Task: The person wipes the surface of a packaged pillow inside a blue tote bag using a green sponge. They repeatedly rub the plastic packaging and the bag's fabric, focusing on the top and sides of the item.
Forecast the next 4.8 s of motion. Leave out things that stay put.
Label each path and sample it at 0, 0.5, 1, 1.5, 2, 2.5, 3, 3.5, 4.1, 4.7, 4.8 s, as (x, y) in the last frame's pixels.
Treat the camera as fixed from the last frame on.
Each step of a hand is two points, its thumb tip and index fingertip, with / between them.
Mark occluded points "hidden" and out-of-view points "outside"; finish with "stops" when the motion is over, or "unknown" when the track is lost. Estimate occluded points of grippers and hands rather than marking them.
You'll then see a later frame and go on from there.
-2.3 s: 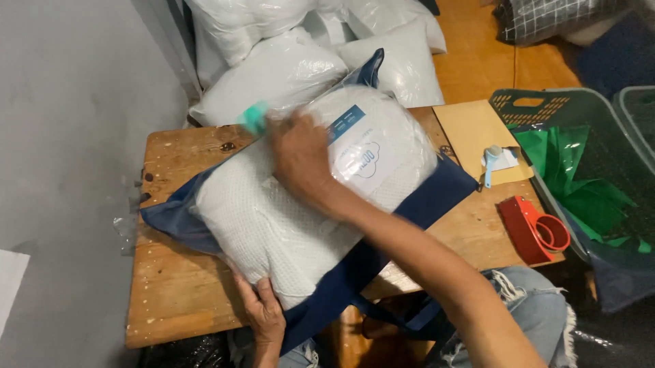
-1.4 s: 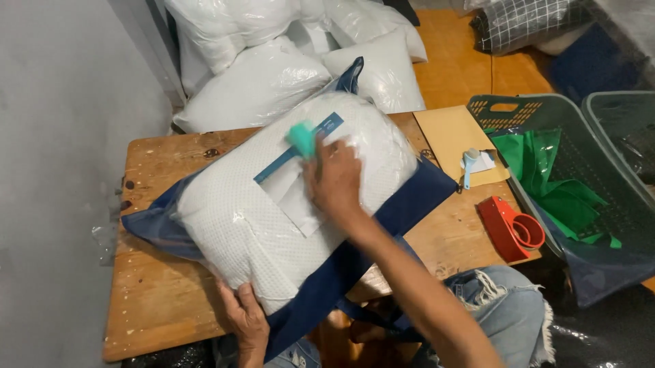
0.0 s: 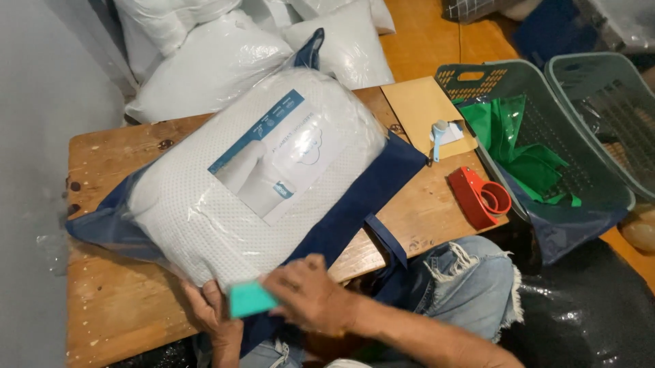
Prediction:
green sponge: (251, 300) (273, 280) (393, 123) (363, 94) (292, 81) (271, 75) (256, 76) (119, 224) (299, 259) (268, 176) (241, 229)
packaged pillow in blue tote bag: (256, 184) (255, 185) (250, 185) (252, 187) (256, 189) (253, 189) (258, 192) (271, 189) (264, 190) (259, 157) (258, 152)
left hand: (205, 280)/(178, 270) (204, 281)/(179, 271) (204, 281)/(173, 270) (212, 280)/(176, 268) (208, 282)/(174, 270) (214, 284)/(176, 272) (211, 283)/(173, 273) (215, 282)/(183, 271) (203, 283)/(174, 266) (241, 260)/(231, 266) (232, 247)/(216, 263)
right hand: (267, 311)/(265, 282) (281, 290)/(284, 260) (390, 134)/(402, 120) (370, 107)/(369, 88) (297, 100)/(287, 80) (287, 76)/(278, 75) (269, 77)/(271, 86) (138, 222)/(122, 221) (320, 274)/(310, 240) (295, 179)/(277, 155) (281, 222)/(247, 207)

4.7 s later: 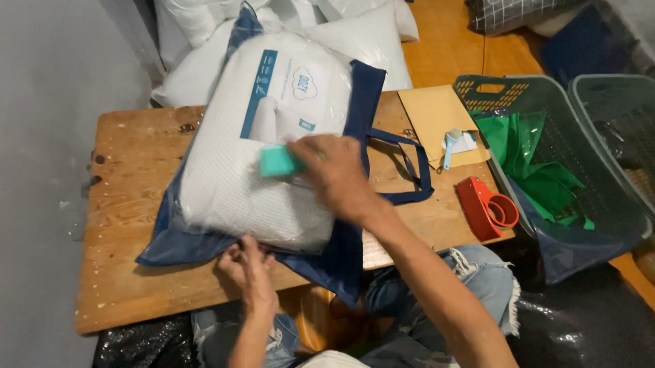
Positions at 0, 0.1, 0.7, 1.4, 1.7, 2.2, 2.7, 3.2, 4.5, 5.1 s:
green sponge: (278, 162) (248, 209) (319, 217) (334, 204) (343, 199) (276, 218) (287, 184) (287, 188) (204, 235) (208, 234)
packaged pillow in blue tote bag: (272, 145) (272, 141) (269, 143) (277, 131) (277, 122) (274, 129) (276, 132) (275, 134) (271, 140) (272, 139)
left hand: (245, 240)/(235, 247) (238, 228)/(222, 242) (240, 230)/(236, 245) (251, 211)/(246, 239) (247, 232)/(237, 261) (242, 242)/(242, 234) (238, 250)/(243, 255) (180, 267)/(174, 263) (205, 288)/(206, 288) (187, 290)/(205, 269)
right hand: (303, 167)/(288, 142) (286, 206)/(256, 189) (338, 229)/(326, 205) (340, 221)/(343, 197) (347, 212)/(350, 188) (282, 239)/(291, 204) (294, 200)/(298, 173) (292, 203)/(297, 173) (234, 245)/(212, 220) (221, 245)/(221, 211)

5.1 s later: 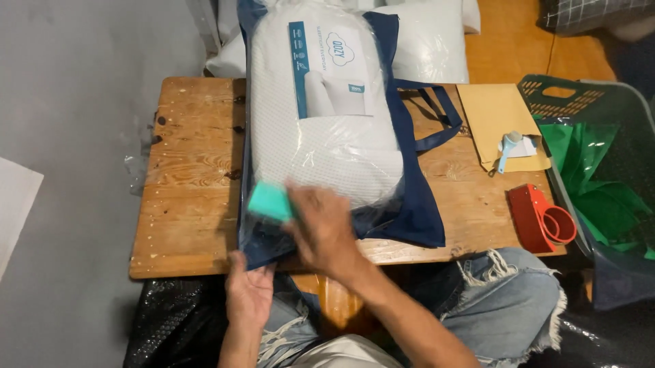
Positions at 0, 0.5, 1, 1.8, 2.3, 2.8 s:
green sponge: (271, 201) (273, 236) (256, 219) (293, 227) (334, 177) (326, 218)
left hand: (233, 253)/(249, 236) (241, 247)/(246, 237) (238, 254)/(244, 247) (264, 246)/(288, 247) (280, 245)/(303, 239) (289, 240)/(306, 245)
right hand: (280, 214)/(289, 181) (285, 251)/(281, 225) (271, 240)/(274, 220) (308, 237)/(301, 216) (351, 192)/(349, 167) (349, 220)/(334, 207)

